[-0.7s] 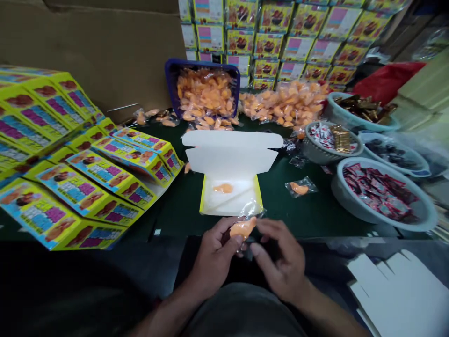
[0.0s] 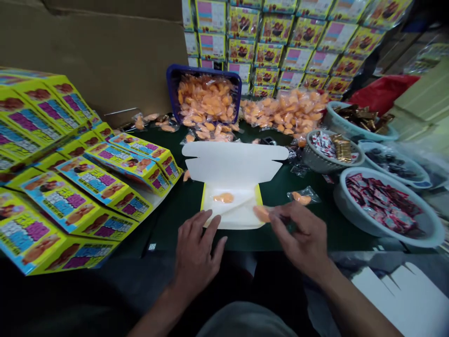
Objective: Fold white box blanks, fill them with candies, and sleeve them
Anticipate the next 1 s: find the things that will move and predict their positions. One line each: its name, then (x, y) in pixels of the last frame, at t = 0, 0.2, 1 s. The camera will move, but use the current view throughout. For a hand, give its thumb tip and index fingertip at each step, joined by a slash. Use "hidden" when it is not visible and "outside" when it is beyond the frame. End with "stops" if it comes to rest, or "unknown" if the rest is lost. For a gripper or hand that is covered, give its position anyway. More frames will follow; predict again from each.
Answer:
orange candy in clear wrapper: (262, 213) (252, 210) (240, 211)
right hand: (274, 218)/(271, 214) (263, 208)/(262, 206) (250, 212)/(243, 211)

